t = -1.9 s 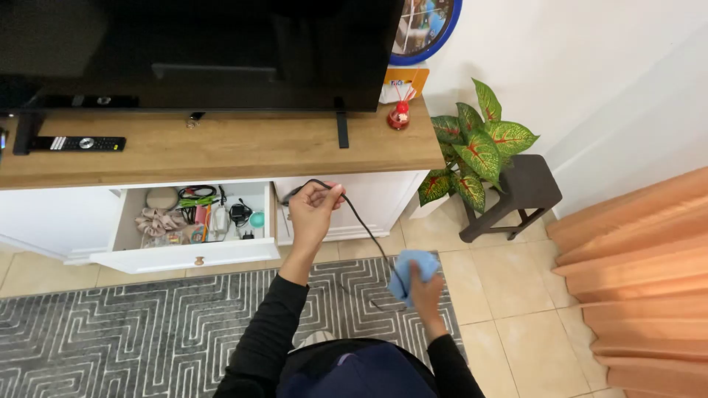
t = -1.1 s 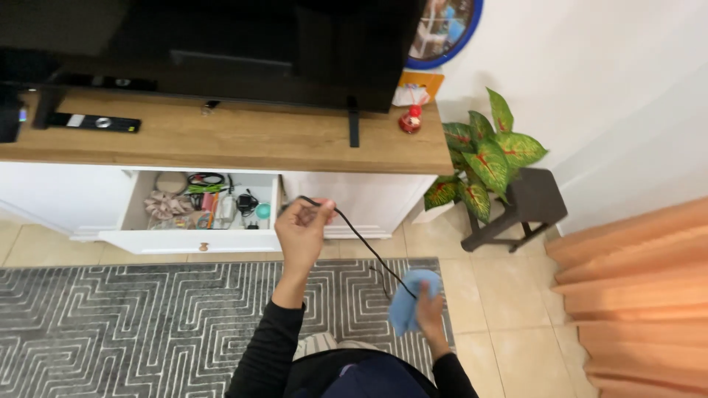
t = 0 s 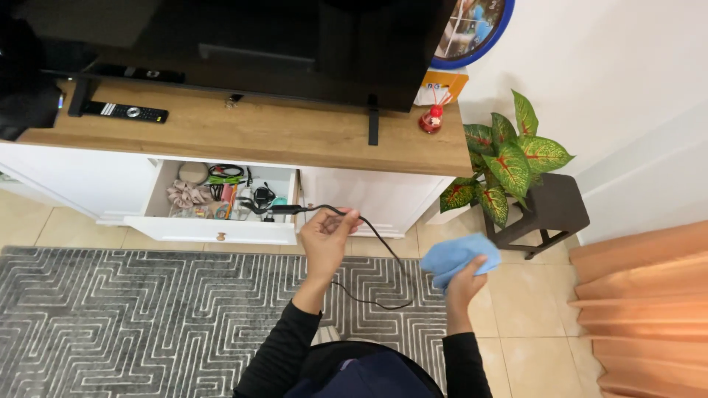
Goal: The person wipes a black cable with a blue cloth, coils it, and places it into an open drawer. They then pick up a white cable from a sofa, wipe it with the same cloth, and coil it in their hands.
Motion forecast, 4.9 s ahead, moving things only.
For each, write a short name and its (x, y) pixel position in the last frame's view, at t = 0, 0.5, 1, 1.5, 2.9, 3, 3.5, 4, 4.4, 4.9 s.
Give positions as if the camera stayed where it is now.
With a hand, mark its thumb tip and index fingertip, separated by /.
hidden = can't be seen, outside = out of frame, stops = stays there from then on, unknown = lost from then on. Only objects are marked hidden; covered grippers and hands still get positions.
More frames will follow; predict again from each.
black cable: (365, 221) (384, 235) (387, 232) (379, 236) (418, 235) (410, 231) (428, 238) (410, 241) (420, 251) (403, 249)
blue cloth: (459, 259) (407, 247) (460, 253) (397, 254) (437, 272) (434, 288) (474, 250) (437, 278) (462, 253) (454, 282)
left hand: (353, 213)/(351, 214) (394, 235)/(392, 235) (378, 227)/(376, 226) (376, 234)/(374, 231) (421, 233)/(424, 231) (403, 217)/(406, 214) (439, 241)/(442, 236) (410, 232)/(411, 227) (435, 253)/(436, 247) (399, 246)/(399, 241)
right hand: (481, 253)/(461, 251) (399, 245)/(401, 242) (484, 251)/(464, 250) (392, 258)/(393, 243) (431, 268)/(436, 265) (431, 278)/(435, 278) (481, 254)/(470, 253) (474, 265)/(452, 265) (477, 260)/(457, 266) (479, 270)/(462, 279)

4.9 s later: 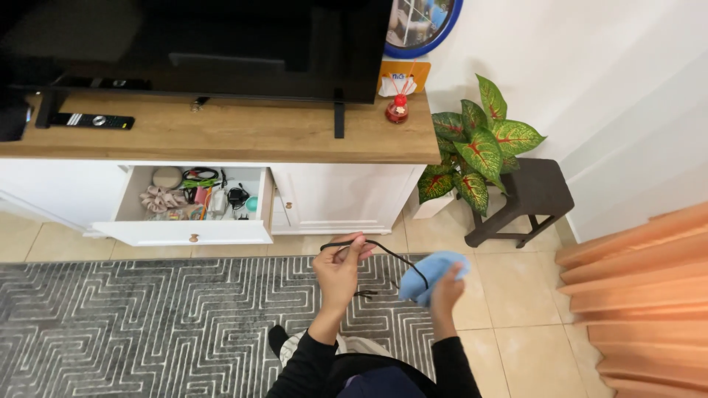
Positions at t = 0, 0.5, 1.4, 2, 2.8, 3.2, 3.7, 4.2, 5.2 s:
black cable: (374, 243) (378, 256) (360, 254) (328, 233) (318, 219) (350, 225) (331, 221) (363, 226) (364, 225)
blue cloth: (431, 275) (406, 263) (393, 257) (423, 272) (376, 272) (383, 240) (402, 277) (398, 237) (403, 226)
left hand: (360, 238)/(361, 233) (394, 254)/(395, 250) (379, 253)/(378, 249) (292, 213)/(295, 208) (297, 204)/(300, 201) (362, 224)/(363, 220) (299, 202)/(306, 200) (377, 233)/(378, 230) (386, 225)/(382, 224)
right hand: (455, 262)/(440, 272) (412, 256)/(401, 261) (391, 260)/(387, 266) (440, 260)/(429, 263) (386, 255)/(385, 267) (400, 239)/(390, 238) (408, 263)/(406, 264) (399, 231)/(400, 237) (404, 230)/(394, 232)

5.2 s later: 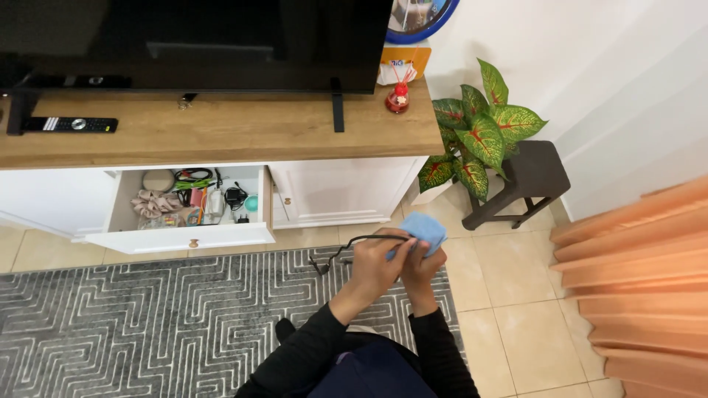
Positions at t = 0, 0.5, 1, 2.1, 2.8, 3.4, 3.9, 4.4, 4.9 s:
black cable: (383, 237) (356, 217) (350, 212) (350, 230) (345, 232) (337, 243) (292, 252) (258, 216) (268, 192)
blue cloth: (421, 233) (433, 261) (529, 245) (466, 237) (398, 257) (362, 245) (347, 219) (285, 149) (285, 149)
left hand: (410, 240)/(406, 239) (348, 212)/(350, 217) (339, 209)/(342, 209) (341, 226)/(344, 231) (334, 232)/(338, 235) (338, 242)/(340, 245) (298, 253)/(294, 260) (260, 219)/(259, 231) (221, 177)/(226, 190)
right hand: (424, 239)/(411, 239) (443, 249)/(444, 249) (550, 257)/(540, 236) (488, 230)/(475, 224) (401, 249)/(401, 249) (368, 245)/(370, 240) (361, 204)/(361, 204) (325, 132)/(328, 135) (308, 239)/(308, 244)

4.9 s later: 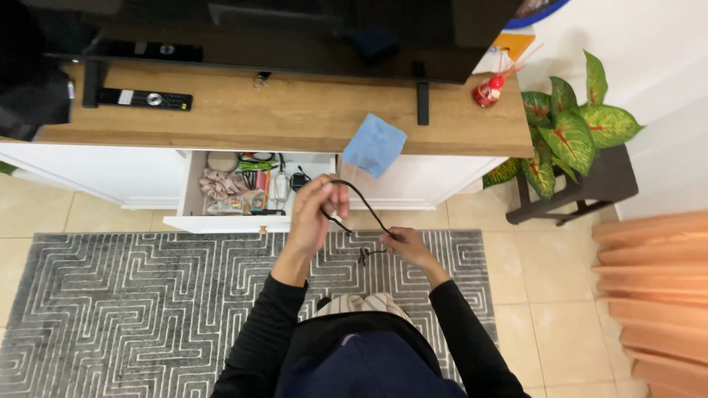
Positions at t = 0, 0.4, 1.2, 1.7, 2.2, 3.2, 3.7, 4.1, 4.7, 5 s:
black cable: (356, 193) (394, 184) (434, 235) (453, 223) (469, 225) (431, 212) (386, 187) (373, 182) (388, 214) (392, 213)
left hand: (330, 186)/(333, 200) (336, 213)/(343, 217) (426, 244)/(429, 233) (411, 225)/(413, 226) (395, 203)/(409, 194) (431, 215)/(445, 204) (378, 175)/(393, 173) (366, 174)/(382, 174) (392, 220)/(389, 219) (396, 221)/(396, 199)
right hand: (382, 239)/(380, 243) (418, 233)/(412, 252) (493, 213)/(504, 207) (484, 230)/(486, 226) (501, 227)/(496, 224) (451, 220)/(442, 214) (416, 243)/(410, 251) (408, 243)/(403, 251) (441, 204)/(441, 209) (425, 185)/(422, 191)

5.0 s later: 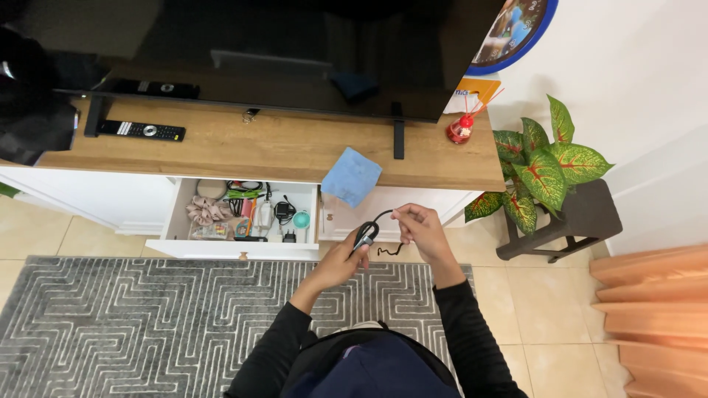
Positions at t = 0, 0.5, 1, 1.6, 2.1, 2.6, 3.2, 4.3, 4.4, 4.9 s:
black cable: (364, 238) (351, 214) (352, 219) (360, 223) (346, 213) (344, 237) (340, 231) (325, 221) (317, 218) (346, 223)
left hand: (366, 245)/(368, 224) (354, 217)/(355, 215) (354, 224)/(351, 222) (361, 228)/(359, 229) (347, 213)/(357, 211) (342, 232)/(350, 238) (341, 240)/(332, 241) (329, 231)/(314, 211) (324, 226)/(307, 208) (347, 234)/(338, 212)
right hand: (396, 212)/(394, 217) (368, 242)/(361, 239) (366, 242)/(353, 231) (372, 234)/(371, 231) (365, 246)/(363, 254) (387, 248)/(391, 250) (376, 211)/(379, 212) (358, 210)/(358, 217) (351, 226)/(342, 228) (362, 226)/(354, 218)

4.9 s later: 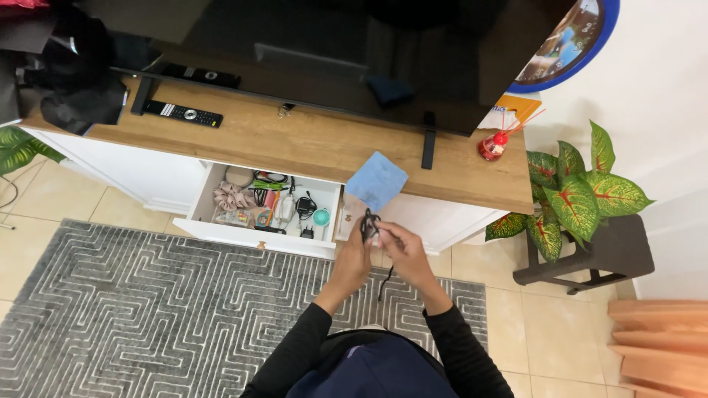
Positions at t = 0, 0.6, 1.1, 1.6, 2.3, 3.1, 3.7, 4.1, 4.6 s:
black cable: (368, 228) (353, 227) (326, 218) (357, 240) (361, 241) (369, 218) (399, 224) (407, 251) (411, 270)
left hand: (368, 239)/(362, 215) (348, 219)/(352, 205) (303, 202)/(321, 195) (358, 245)/(357, 250) (360, 252)/(351, 235) (365, 213)/(369, 211) (405, 230)/(405, 226) (405, 237)/(421, 246) (418, 254)/(419, 263)
right hand: (384, 233)/(377, 224) (378, 244)/(378, 247) (375, 263)/(371, 261) (385, 244)/(389, 239) (372, 230)/(382, 228) (384, 251)/(387, 241) (411, 261)/(413, 253) (447, 248)/(449, 235) (418, 225)/(414, 238)

